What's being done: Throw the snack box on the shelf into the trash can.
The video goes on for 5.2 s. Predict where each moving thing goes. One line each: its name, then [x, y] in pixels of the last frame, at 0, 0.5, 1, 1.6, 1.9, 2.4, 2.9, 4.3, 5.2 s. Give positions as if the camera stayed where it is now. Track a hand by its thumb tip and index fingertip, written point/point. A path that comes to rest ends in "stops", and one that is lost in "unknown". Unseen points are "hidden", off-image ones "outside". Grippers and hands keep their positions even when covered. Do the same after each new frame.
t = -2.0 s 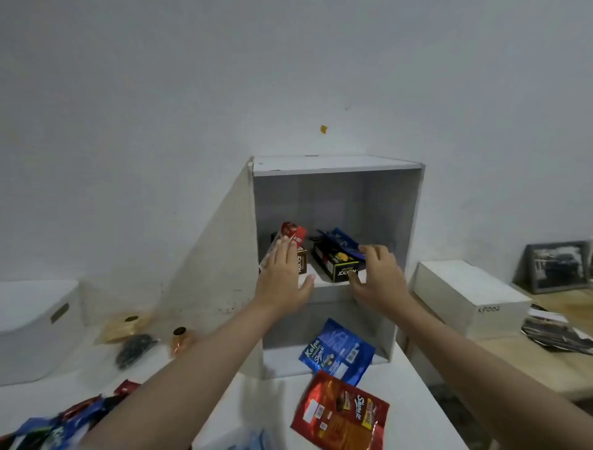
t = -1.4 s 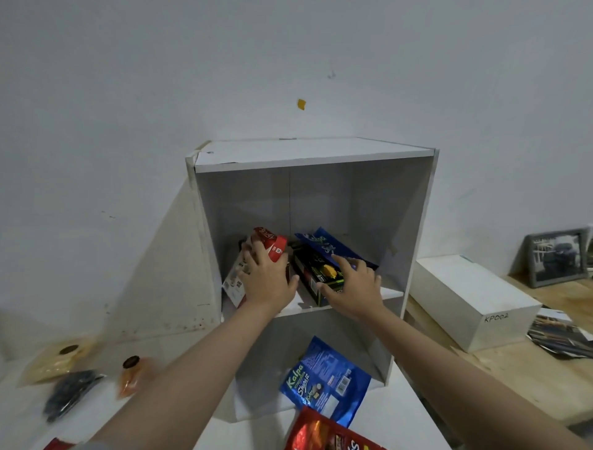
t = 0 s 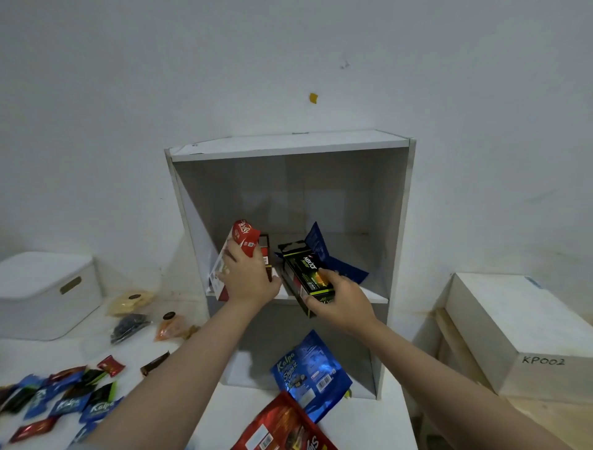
red and brown snack boxes: [248, 247] [257, 252] [244, 263] outside hidden hidden hidden outside hidden
black-green snack box with dark blue wrapper: [307, 274] [312, 272] [307, 258] outside outside hidden outside outside hidden
left hand: [275, 279]/[254, 252] [279, 273]/[249, 267] [257, 275]/[236, 268] outside unknown
right hand: [304, 292]/[318, 265] [307, 291]/[319, 266] [307, 276]/[323, 253] outside/[28, 406] outside unknown

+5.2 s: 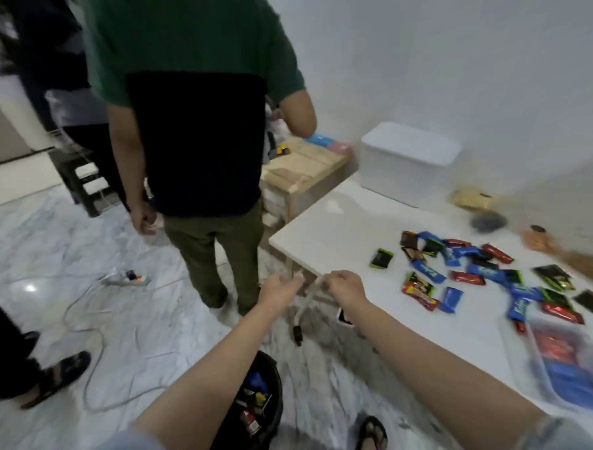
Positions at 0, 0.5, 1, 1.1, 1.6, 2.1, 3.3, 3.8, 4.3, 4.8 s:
red snack bag: outside outside outside outside outside outside outside outside [262, 443] [226, 423]
blue Kalpa snack bag with yellow packet: outside outside outside outside outside outside outside [462, 339] [313, 351] [262, 374]
left hand: [301, 274]/[293, 280] outside/[558, 330] outside outside outside outside outside outside outside [215, 401]/[211, 409]
right hand: [325, 277]/[325, 284] outside outside outside outside outside outside [545, 381]/[548, 377] [348, 361]/[353, 351] [264, 346]/[275, 345]

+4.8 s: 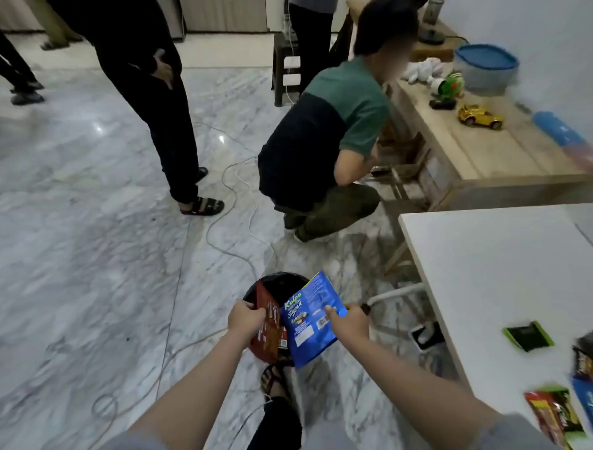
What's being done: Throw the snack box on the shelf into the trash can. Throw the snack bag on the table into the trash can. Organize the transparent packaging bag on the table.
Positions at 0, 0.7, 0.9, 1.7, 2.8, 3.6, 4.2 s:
red snack bag: [267, 325] [268, 314] [275, 343] [275, 343] hidden hidden hidden
blue Kalpa snack bag with yellow packet: [312, 318] [287, 317] [277, 321] [277, 321] hidden hidden hidden
left hand: [264, 311]/[259, 313] [268, 289]/[264, 289] [274, 282]/[271, 282] [361, 255]/[356, 257] outside outside outside
right hand: [327, 306]/[336, 313] [302, 275]/[313, 280] [310, 270]/[316, 277] [410, 262]/[429, 269] outside outside outside

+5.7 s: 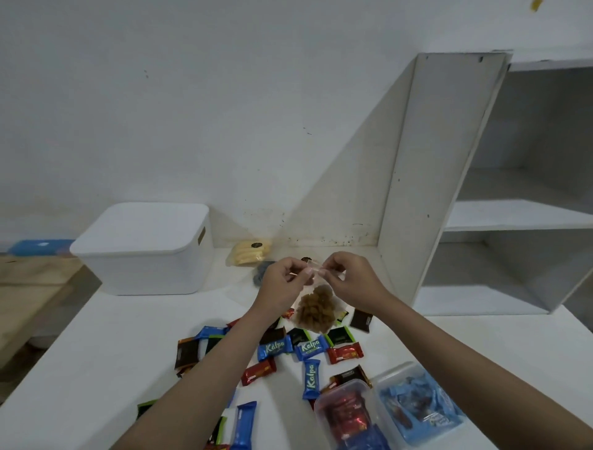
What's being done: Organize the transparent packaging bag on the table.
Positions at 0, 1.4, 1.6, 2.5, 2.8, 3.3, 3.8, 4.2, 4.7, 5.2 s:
clear bag of brown snacks: [316, 306] [266, 301] [263, 304] [248, 301] [253, 301] [255, 307] [250, 296] [249, 296] [237, 293] [248, 291]
left hand: [309, 269]/[311, 270] [270, 260]/[268, 263] [266, 262]/[265, 266] [256, 254]/[254, 252] [261, 251]/[261, 252] [265, 255]/[264, 258] [259, 246]/[260, 249] [257, 248]/[255, 248] [244, 246]/[242, 249] [255, 250]/[254, 248]
right hand: [319, 270]/[321, 272] [279, 261]/[280, 263] [279, 264]/[276, 264] [269, 256]/[271, 259] [271, 253]/[272, 255] [272, 257]/[275, 258] [269, 250]/[267, 252] [261, 245]/[261, 248] [261, 246]/[264, 246] [267, 247]/[266, 252]

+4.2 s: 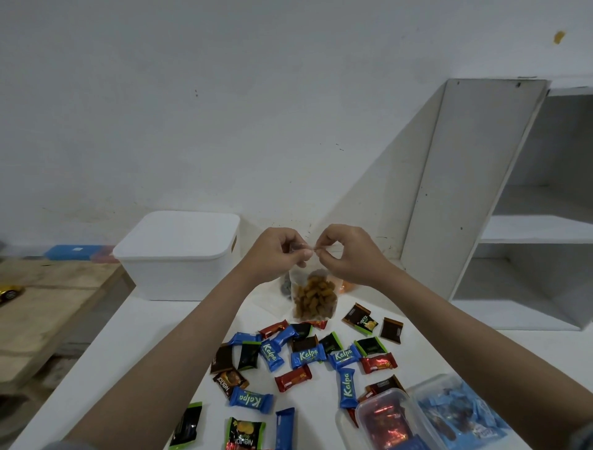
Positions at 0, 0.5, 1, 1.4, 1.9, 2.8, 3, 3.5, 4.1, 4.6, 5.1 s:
clear bag of brown snacks: [315, 294] [303, 292] [316, 289] [305, 300] [308, 301] [322, 297] [320, 304] [318, 298] [300, 304] [320, 309] [312, 315]
left hand: [311, 252]/[310, 252] [298, 250]/[297, 253] [311, 254]/[309, 253] [308, 257]/[309, 260] [306, 254]/[305, 260] [325, 251]/[323, 257] [320, 256]/[320, 261] [319, 253]/[318, 260] [303, 266]/[304, 264] [314, 262]/[314, 278] [313, 274]/[316, 280]
right hand: [317, 249]/[316, 252] [315, 251]/[317, 251] [322, 252]/[321, 256] [316, 256]/[316, 258] [313, 254]/[312, 256] [327, 249]/[326, 252] [323, 253]/[322, 256] [324, 251]/[330, 255] [329, 266]/[327, 265] [324, 283]/[329, 287] [312, 281]/[318, 290]

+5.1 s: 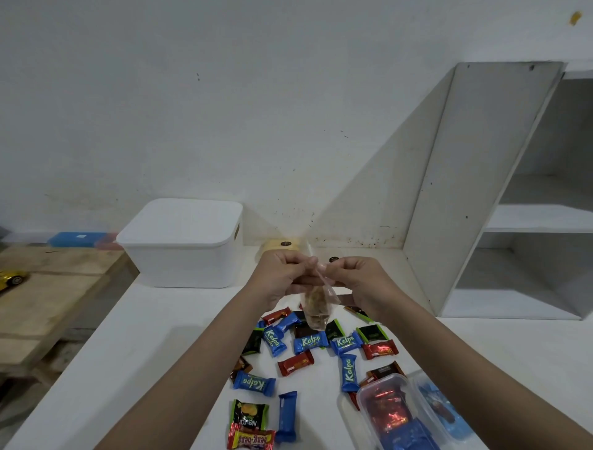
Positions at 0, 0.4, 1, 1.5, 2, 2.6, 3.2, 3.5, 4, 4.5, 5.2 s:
clear bag of brown snacks: [316, 302] [306, 303] [304, 299] [313, 304] [341, 323] [385, 307] [393, 297] stops
clear bag of orange snacks: [345, 272] [345, 272] [345, 272] [345, 272] [345, 272] [345, 272] [341, 265] [347, 269] [356, 279] [319, 314] [287, 326]
left hand: [318, 261]/[320, 267] [308, 261]/[311, 263] [304, 263]/[307, 262] [311, 301]/[308, 292] [333, 297]/[324, 303] [383, 284]/[380, 294] [337, 271]/[327, 277] [344, 277]/[328, 262] [338, 254]/[340, 252] [315, 282]/[323, 280] [284, 285]/[288, 288]
right hand: [316, 268]/[322, 277] [316, 271]/[317, 274] [316, 266]/[311, 272] [343, 252]/[333, 259] [346, 305]/[350, 298] [390, 286]/[401, 284] [355, 262]/[359, 256] [355, 263]/[362, 263] [366, 279]/[366, 276] [338, 283]/[339, 273] [304, 295]/[303, 297]

